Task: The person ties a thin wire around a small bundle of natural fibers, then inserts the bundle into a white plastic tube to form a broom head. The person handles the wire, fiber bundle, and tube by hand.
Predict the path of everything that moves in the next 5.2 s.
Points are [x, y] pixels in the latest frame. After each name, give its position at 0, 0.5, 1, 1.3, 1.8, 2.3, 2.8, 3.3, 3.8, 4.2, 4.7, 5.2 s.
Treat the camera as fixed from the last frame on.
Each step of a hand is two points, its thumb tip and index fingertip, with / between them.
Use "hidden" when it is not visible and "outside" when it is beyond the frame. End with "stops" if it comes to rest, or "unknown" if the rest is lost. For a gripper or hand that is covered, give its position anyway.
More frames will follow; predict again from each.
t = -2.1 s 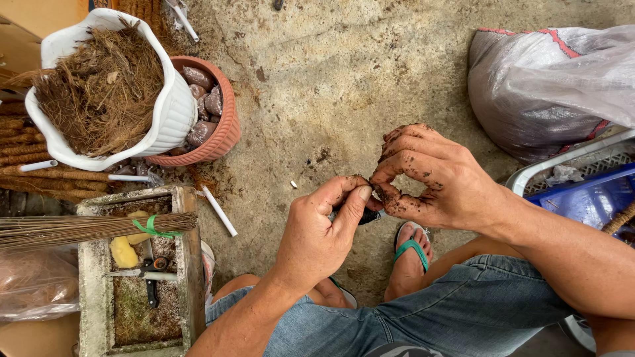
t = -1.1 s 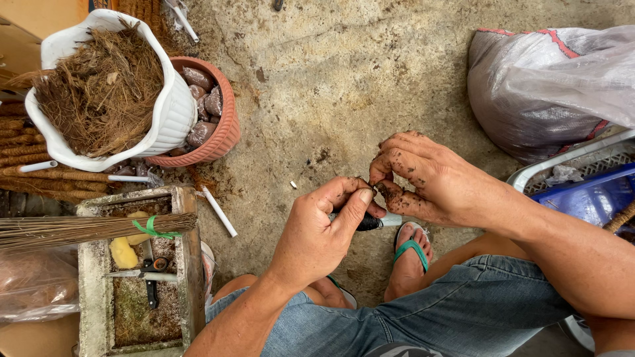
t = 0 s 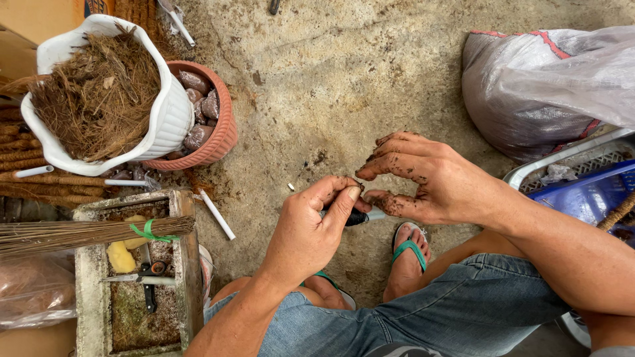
black thread spool with white core: [356, 217] [353, 206] [278, 169] [258, 155] [289, 212] [267, 229] [253, 256] stops
thin black wire strand: [360, 185] [363, 180] [372, 163] [376, 159] [384, 160] [377, 154] [372, 178] [376, 190] [363, 184] [354, 186] stops
left hand: [357, 190]/[362, 195] [345, 191]/[347, 175] [283, 148]/[287, 145] [274, 151]/[280, 154] [287, 210]/[286, 213] [263, 229]/[265, 229] [269, 215]/[258, 208] [367, 188]/[362, 169] [357, 188]/[360, 189] [342, 190]/[350, 191] [338, 194]/[345, 192] [342, 200]/[345, 196]
right hand: [387, 206]/[365, 176] [383, 187]/[374, 170] [409, 139]/[406, 140] [431, 115]/[428, 118] [431, 118]/[428, 124] [427, 115]/[425, 121] [396, 148]/[391, 146] [384, 170]/[379, 167] [378, 192]/[376, 179] [374, 190]/[358, 167] [374, 189]/[365, 178] [381, 186]/[374, 177]

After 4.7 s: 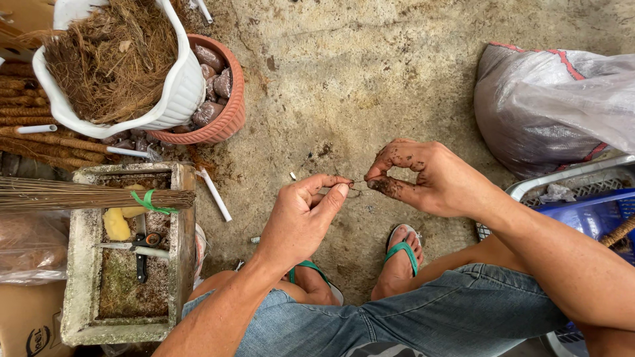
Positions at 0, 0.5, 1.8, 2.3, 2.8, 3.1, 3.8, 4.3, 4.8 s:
left hand: [345, 190]/[350, 189] [349, 196]/[352, 193] [343, 194]/[350, 193] [349, 198]/[350, 194] [344, 191]/[347, 188] [342, 190]/[345, 191] [347, 201]/[349, 196] [349, 199]/[349, 201] [351, 197]/[343, 202]
right hand: [380, 190]/[373, 178] [388, 187]/[382, 178] [394, 201]/[396, 201] [397, 188]/[395, 192] [386, 194]/[386, 187] [391, 179]/[388, 173] [390, 188]/[388, 179] [392, 189]/[390, 178] [397, 187]/[391, 172]

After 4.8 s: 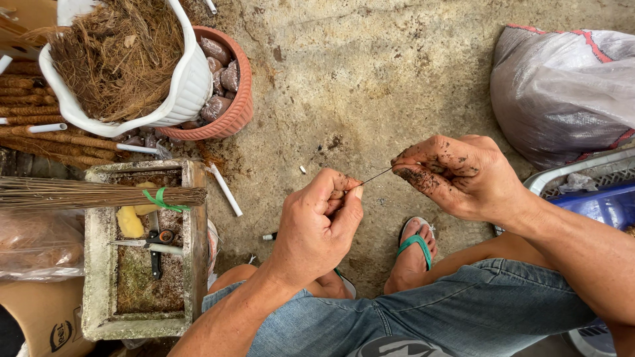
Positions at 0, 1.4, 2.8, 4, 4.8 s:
thin black wire strand: [376, 177] [381, 179] [384, 197] stops
left hand: [360, 192]/[352, 197] [371, 205]/[367, 205] [379, 209]/[375, 206] [371, 205]/[362, 205] [377, 209]/[369, 210]
right hand: [409, 179]/[402, 165] [399, 174]/[396, 161] [393, 206]/[394, 194] [392, 203]/[392, 191] [390, 201]/[391, 194]

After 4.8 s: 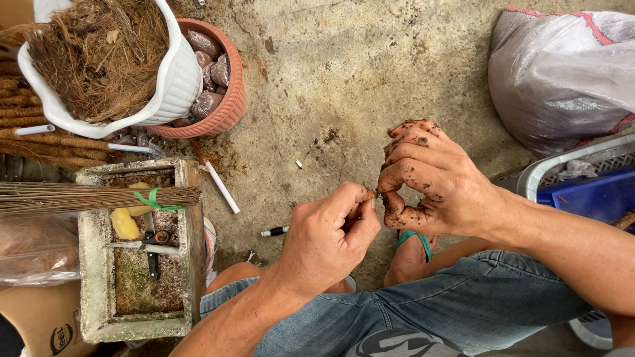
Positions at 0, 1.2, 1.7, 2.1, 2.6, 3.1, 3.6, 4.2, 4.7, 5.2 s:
left hand: [374, 206]/[366, 207] [368, 201]/[353, 206] [368, 199]/[361, 187] [376, 205]/[363, 193] [370, 202]/[362, 200] [371, 199]/[364, 198] [366, 197]/[362, 199] [365, 198]/[364, 197] [367, 200]/[358, 197] [368, 200]/[359, 198]
right hand: [388, 197]/[388, 190] [388, 198]/[381, 182] [389, 196]/[385, 179] [386, 199]/[385, 181] [391, 199]/[387, 180] [395, 190]/[388, 179] [395, 202]/[379, 182] [388, 196]/[377, 180] [387, 201]/[379, 181] [383, 202]/[382, 186]

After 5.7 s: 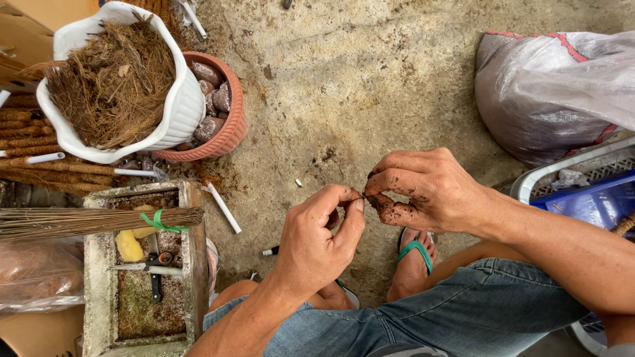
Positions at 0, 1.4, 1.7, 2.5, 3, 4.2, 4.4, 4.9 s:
left hand: [361, 205]/[355, 207] [359, 202]/[355, 202] [358, 202]/[355, 202] [363, 203]/[357, 211] [372, 214]/[362, 200] [370, 216]/[370, 217] [370, 216]/[368, 216] [372, 214]/[372, 209]
right hand: [379, 212]/[371, 190] [384, 194]/[377, 178] [392, 169]/[390, 156] [382, 208]/[372, 193] [381, 213]/[371, 192] [393, 206]/[379, 191] [390, 208]/[379, 195] [390, 218]/[378, 198]

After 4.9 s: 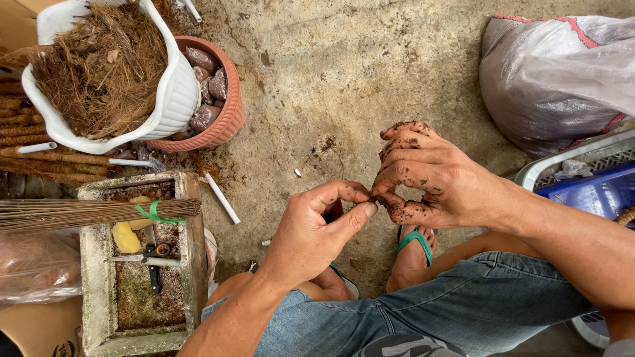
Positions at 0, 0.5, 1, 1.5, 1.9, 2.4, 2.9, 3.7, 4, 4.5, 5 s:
thin black wire strand: [373, 198] [370, 194] [367, 194] [367, 193] [367, 194] [369, 192] [368, 187] stops
left hand: [372, 209]/[371, 204] [367, 206]/[364, 203] [362, 204]/[361, 202] [359, 202]/[361, 204] [361, 203]/[360, 205] [360, 204]/[362, 202] [356, 201]/[361, 199] [364, 204]/[360, 202] [359, 202]/[360, 201] [354, 196]/[355, 197] [352, 193]/[358, 191]
right hand: [390, 212]/[378, 193] [386, 205]/[375, 186] [383, 205]/[368, 189] [389, 197]/[377, 183] [390, 200]/[380, 185] [388, 197]/[380, 180] [386, 186]/[381, 179] [389, 196]/[379, 180] [389, 197]/[378, 180] [391, 201]/[377, 182] [388, 197]/[378, 182]

